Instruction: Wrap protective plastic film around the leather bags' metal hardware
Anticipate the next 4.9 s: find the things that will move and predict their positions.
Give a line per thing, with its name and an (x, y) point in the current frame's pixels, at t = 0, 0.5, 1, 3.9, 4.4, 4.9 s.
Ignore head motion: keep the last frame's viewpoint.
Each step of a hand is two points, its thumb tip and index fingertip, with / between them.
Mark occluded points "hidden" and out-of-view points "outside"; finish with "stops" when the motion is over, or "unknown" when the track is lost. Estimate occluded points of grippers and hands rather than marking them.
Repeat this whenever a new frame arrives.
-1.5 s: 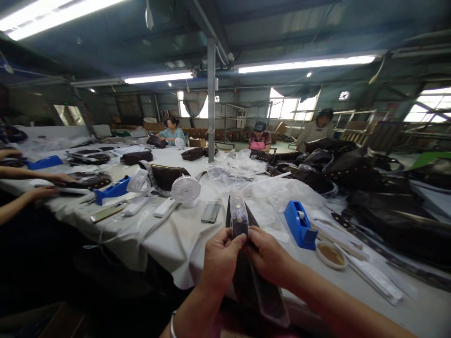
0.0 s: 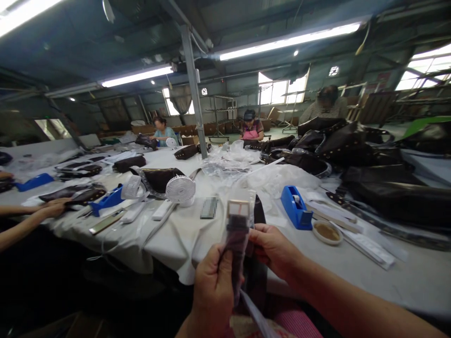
dark brown leather bag with buckled strap: (252, 253) (247, 245) (240, 251) hidden hidden (272, 247)
narrow protective wrapping strip: hidden hidden hidden hidden (357, 226) (303, 216)
left hand: (231, 252)/(237, 263) (239, 257)/(233, 251) (237, 265)/(236, 259) unknown
right hand: (241, 231)/(250, 240) (251, 245)/(252, 258) (246, 253)/(244, 256) (358, 235)/(350, 238) (365, 230)/(366, 236) (312, 223)/(307, 226)

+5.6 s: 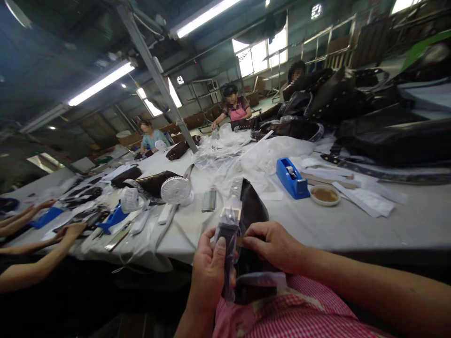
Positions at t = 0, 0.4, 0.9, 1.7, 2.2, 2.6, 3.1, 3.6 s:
dark brown leather bag with buckled strap: (248, 239) (241, 234) (237, 229) (235, 250) (235, 236) (238, 242) (241, 249) (241, 245)
narrow protective wrapping strip: (241, 242) (243, 250) (238, 248) (231, 250) (226, 252) (234, 260) (246, 264) (238, 259)
left hand: (225, 236)/(222, 231) (224, 240)/(227, 244) (219, 242)/(226, 247) (232, 250)/(238, 243) (240, 260)/(245, 259) (245, 273)/(255, 277) (255, 278)/(259, 270) (246, 267)/(252, 272)
right hand: (243, 241)/(246, 249) (241, 258)/(239, 252) (237, 248)/(247, 254) (227, 242)/(230, 253) (231, 253)/(227, 253) (235, 260)/(230, 257) (245, 259)/(243, 261) (238, 262)/(248, 268)

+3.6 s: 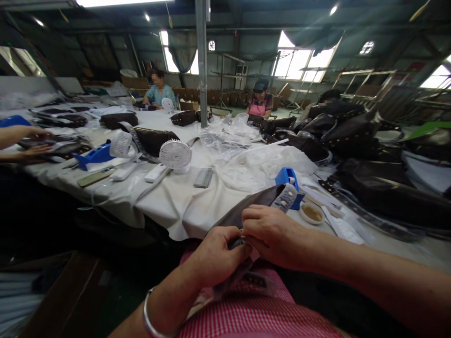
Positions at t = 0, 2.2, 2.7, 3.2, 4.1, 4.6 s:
dark brown leather bag with buckled strap: (250, 225) (261, 212) (254, 214) (249, 218) (255, 216) (261, 214)
narrow protective wrapping strip: (243, 237) (250, 218) (253, 219) (255, 223) (248, 215) (249, 209)
left hand: (251, 246)/(252, 252) (253, 217)/(247, 223) (256, 224)/(255, 228) (253, 232)/(254, 235) (250, 220)/(251, 222) (251, 212)/(249, 212)
right hand: (244, 239)/(252, 247) (298, 195)/(300, 198) (255, 221)/(262, 234) (252, 221)/(267, 235) (253, 218)/(259, 230) (257, 215)/(252, 225)

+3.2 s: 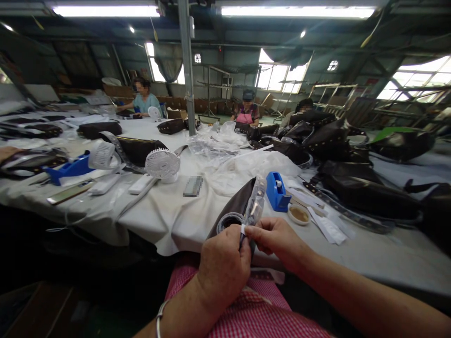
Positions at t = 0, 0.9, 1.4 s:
dark brown leather bag with buckled strap: (238, 225) (244, 222) (249, 220)
narrow protective wrapping strip: (244, 230) (237, 222) (237, 216)
left hand: (243, 238)/(244, 242) (239, 227)/(240, 229) (239, 219)/(238, 219)
right hand: (241, 228)/(256, 241) (242, 224)/(249, 236) (245, 222)/(242, 232)

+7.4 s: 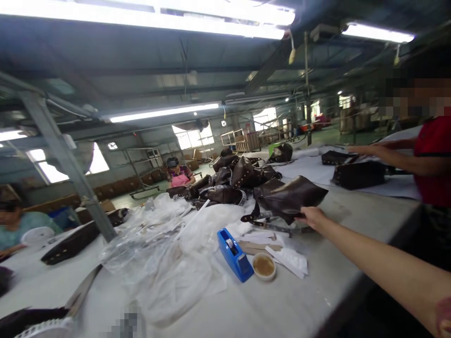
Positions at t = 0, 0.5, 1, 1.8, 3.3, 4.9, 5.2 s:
dark brown leather bag with gold zipper: hidden (251, 190) outside outside hidden hidden hidden

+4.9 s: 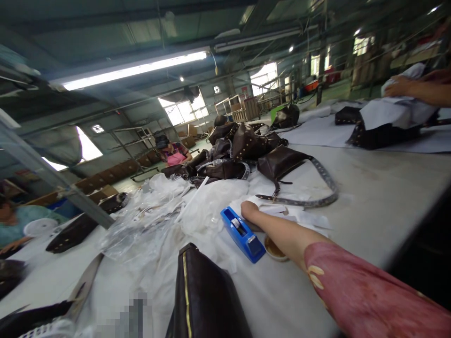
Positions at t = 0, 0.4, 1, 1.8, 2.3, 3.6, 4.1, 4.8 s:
small translucent white film sheet: (243, 203) (244, 205) (225, 325) outside outside hidden hidden hidden
right hand: (239, 211)/(241, 207) (241, 209)/(242, 205) (230, 308)/(233, 314) unknown

